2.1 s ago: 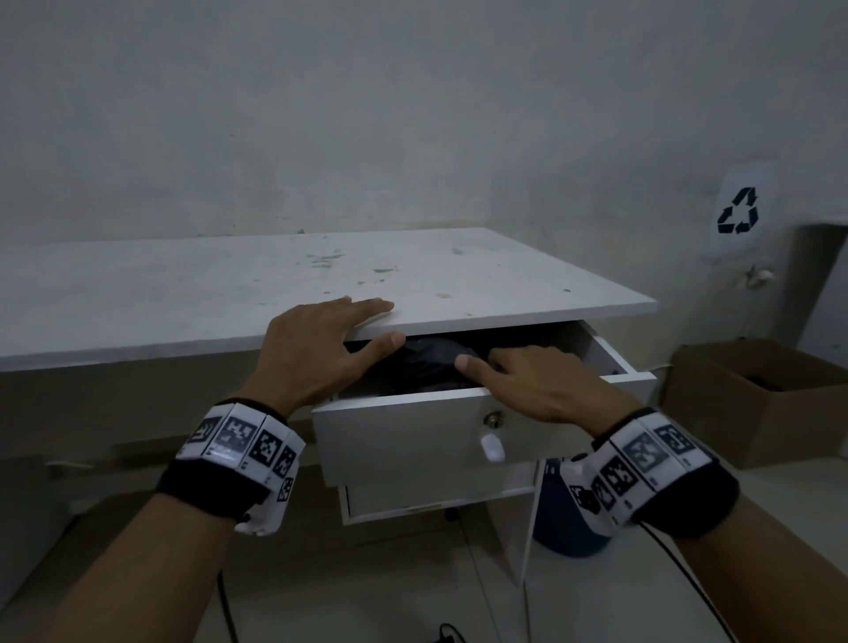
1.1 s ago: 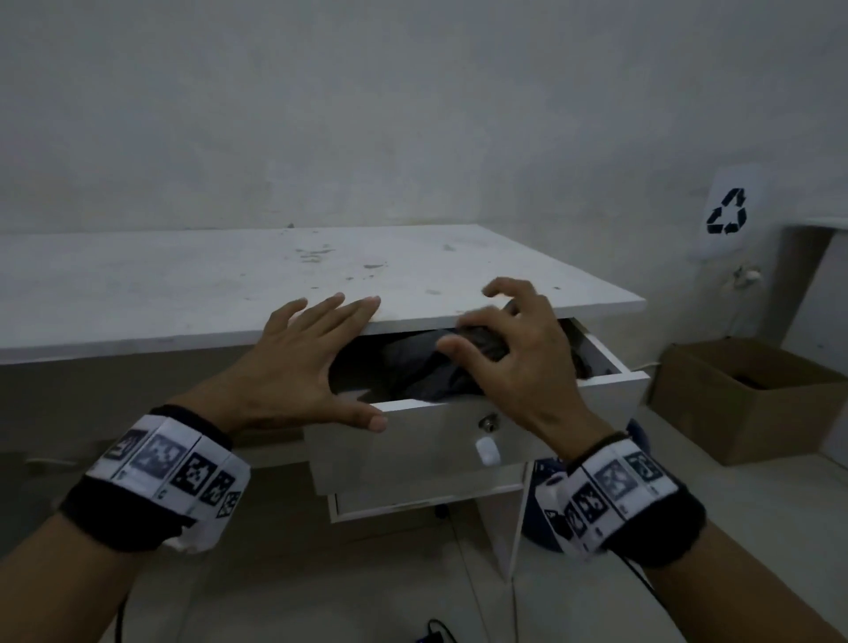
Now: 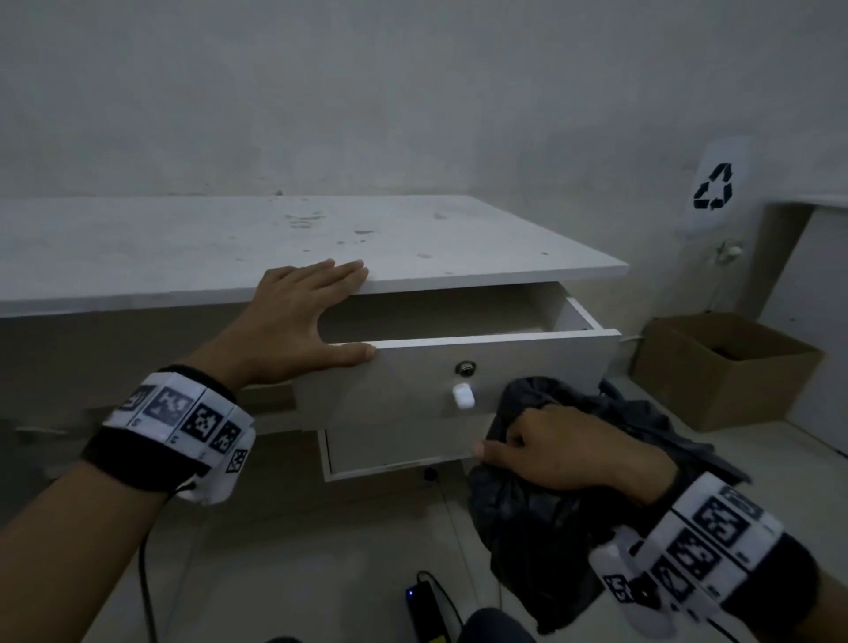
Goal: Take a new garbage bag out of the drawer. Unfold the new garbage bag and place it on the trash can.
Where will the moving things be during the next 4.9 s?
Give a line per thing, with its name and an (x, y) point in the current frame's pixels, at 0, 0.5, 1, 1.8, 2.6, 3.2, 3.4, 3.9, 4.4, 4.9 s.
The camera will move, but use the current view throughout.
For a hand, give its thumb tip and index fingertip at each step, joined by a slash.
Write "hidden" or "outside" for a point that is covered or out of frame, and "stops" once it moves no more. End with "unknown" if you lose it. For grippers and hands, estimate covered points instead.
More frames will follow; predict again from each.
black plastic garbage bag: (550, 510) (476, 438) (420, 390) (494, 333) (180, 5) (241, 145) (246, 172) (223, 187) (211, 175) (224, 163)
white desk drawer with keyhole: (460, 377) (456, 322) (427, 307) hidden hidden hidden hidden hidden hidden hidden
left hand: (372, 349)/(366, 267) (365, 310)/(354, 256) (362, 302)/(358, 263) (347, 240)/(352, 269) (115, 42)/(129, 70) (212, 118)/(215, 170) (207, 134)/(214, 159) (164, 161)/(136, 193) (159, 203)/(153, 222) (150, 143)/(156, 183)
right hand: (470, 442)/(536, 463) (454, 343)/(473, 353) (418, 321)/(435, 342) (446, 235)/(470, 295) (190, 13)/(192, 21) (270, 130)/(296, 130) (269, 155)/(295, 185) (286, 163)/(311, 168) (202, 150)/(234, 196) (298, 171)/(300, 173)

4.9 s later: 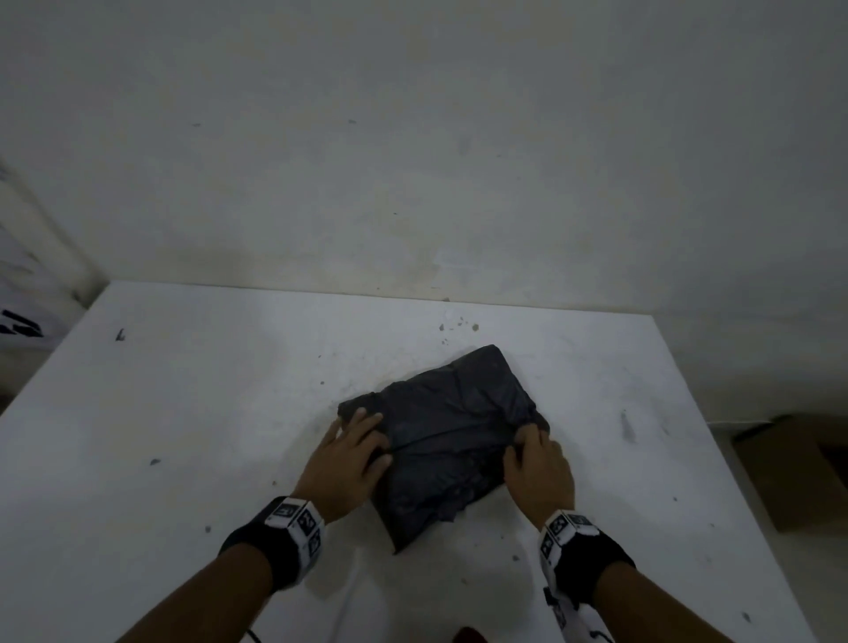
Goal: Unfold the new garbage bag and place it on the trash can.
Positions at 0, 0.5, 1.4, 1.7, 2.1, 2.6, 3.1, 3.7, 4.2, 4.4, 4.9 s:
black plastic garbage bag: (444, 437) (453, 423) (414, 421) (429, 433) (415, 432) (419, 426) (407, 427) (412, 433) (428, 399) (417, 422) (387, 458)
left hand: (392, 456)/(384, 457) (421, 426)/(412, 423) (370, 453)/(359, 415) (354, 473)/(344, 436) (387, 475)/(375, 429) (375, 476)/(351, 445) (393, 487)/(375, 444) (438, 583)/(435, 526) (363, 443)/(368, 449) (331, 461)/(335, 466) (333, 459)/(336, 454)
right hand: (512, 449)/(514, 453) (471, 449)/(481, 457) (433, 497)/(442, 442) (440, 523)/(444, 460) (448, 433)/(450, 441) (546, 413)/(537, 434) (502, 491)/(514, 460) (514, 486)/(525, 445) (532, 459)/(539, 472) (518, 447)/(525, 407) (492, 446)/(539, 426)

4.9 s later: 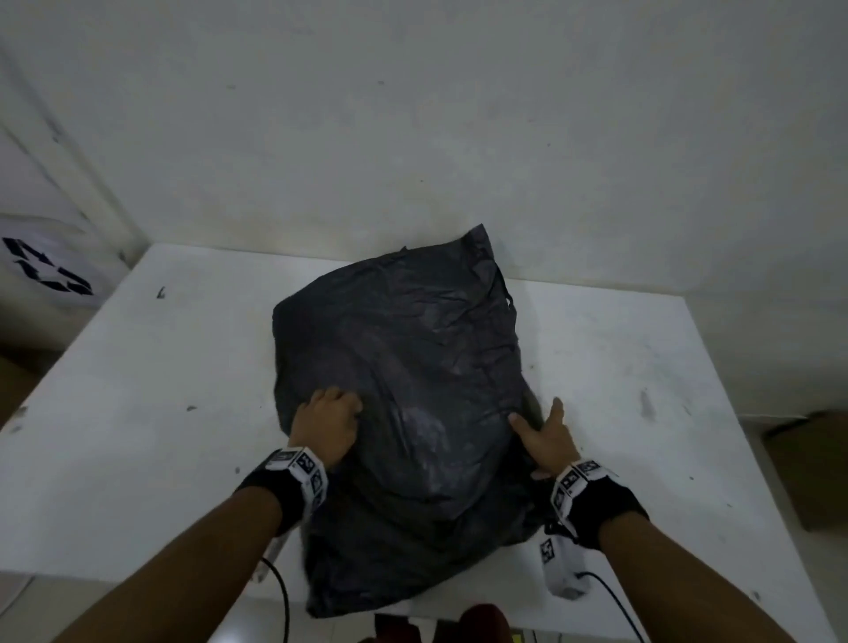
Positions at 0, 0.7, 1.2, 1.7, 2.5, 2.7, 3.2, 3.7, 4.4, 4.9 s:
black plastic garbage bag: (404, 418) (411, 415) (409, 402) (424, 424) (430, 437) (426, 435) (418, 424) (359, 386) (338, 352) (336, 339)
left hand: (353, 414)/(356, 411) (388, 380)/(408, 398) (408, 362)/(369, 373) (290, 387)/(219, 346) (325, 421)/(318, 400) (336, 400)/(324, 355) (388, 402)/(379, 372) (520, 390)/(512, 407) (410, 332)/(433, 328) (448, 321)/(460, 324)
right hand: (508, 412)/(556, 397) (477, 407)/(483, 419) (459, 380)/(461, 410) (530, 379)/(572, 356) (514, 458)/(529, 424) (519, 456)/(534, 419) (580, 431)/(623, 405) (519, 391)/(496, 397) (515, 317)/(496, 325) (487, 296)/(482, 298)

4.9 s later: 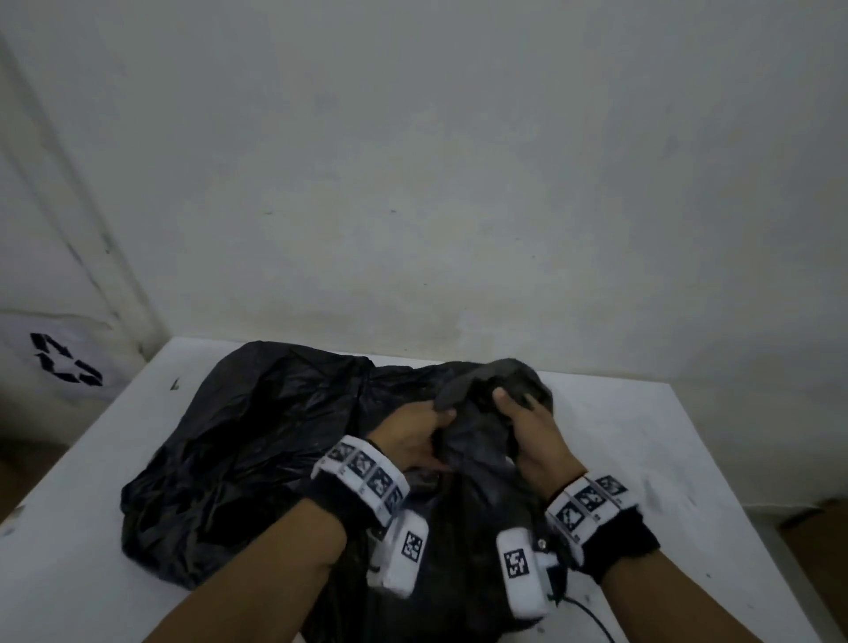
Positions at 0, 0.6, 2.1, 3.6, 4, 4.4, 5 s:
black plastic garbage bag: (351, 431) (402, 426) (456, 435) (396, 450) (419, 378) (401, 470) (428, 307)
left hand: (454, 412)/(466, 415) (358, 345)/(403, 350) (413, 372)/(449, 402) (299, 350)/(343, 375) (255, 313)/(325, 315) (382, 437)/(363, 455) (334, 262)/(375, 272)
right hand: (489, 389)/(484, 390) (521, 386)/(482, 409) (633, 387)/(565, 369) (501, 437)/(523, 480) (643, 341)/(551, 350) (458, 469)/(464, 472) (564, 288)/(543, 299)

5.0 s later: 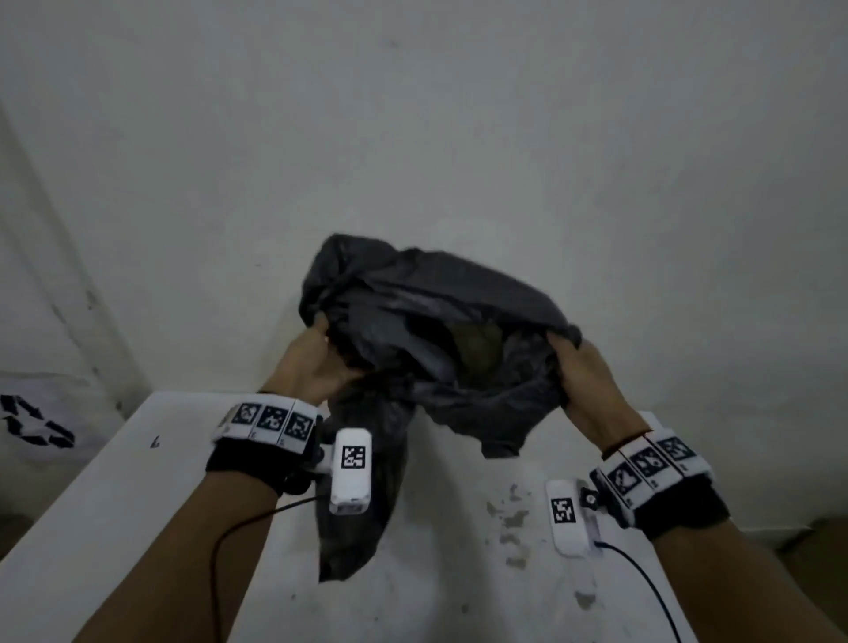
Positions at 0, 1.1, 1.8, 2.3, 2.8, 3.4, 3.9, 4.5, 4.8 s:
black plastic garbage bag: (417, 351) (490, 521) outside outside outside outside outside outside outside
left hand: (325, 312)/(364, 320) (482, 453)/(483, 459) outside outside outside outside outside outside outside
right hand: (545, 328)/(526, 339) (582, 487)/(593, 473) outside outside outside outside (830, 622)/(821, 619) (790, 642)/(770, 621) (832, 633)/(810, 635)

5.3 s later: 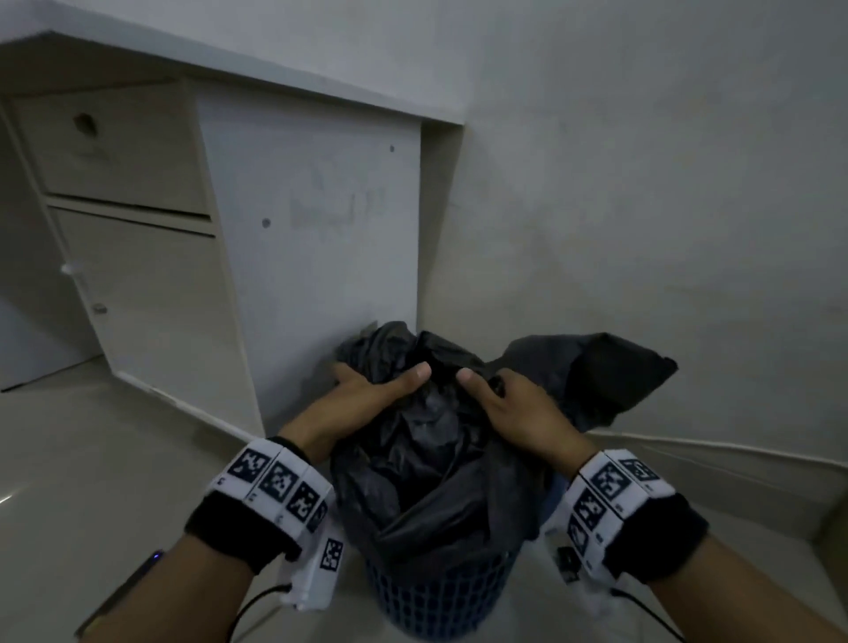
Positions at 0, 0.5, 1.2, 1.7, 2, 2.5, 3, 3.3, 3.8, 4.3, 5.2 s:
black plastic garbage bag: (448, 444) (467, 452) (406, 463) (411, 461) (423, 468) (463, 427) (467, 450) (471, 464) (463, 468) (472, 441) (465, 451)
left hand: (432, 369)/(341, 359) (464, 421)/(414, 388) (387, 425)/(343, 379) (389, 428)/(345, 384) (402, 429)/(357, 397) (389, 377)/(370, 375) (367, 428)/(385, 443) (410, 447)/(408, 457) (381, 487)/(383, 499) (392, 432)/(412, 432) (402, 415)/(402, 431)
right hand: (455, 369)/(486, 405) (544, 384)/(563, 324) (464, 454)/(459, 431) (511, 430)/(516, 429) (498, 365)/(494, 410) (579, 408)/(568, 407) (591, 426)/(577, 433) (596, 452)/(583, 481) (589, 475)/(593, 492) (574, 433)/(571, 439) (579, 442)/(587, 442)

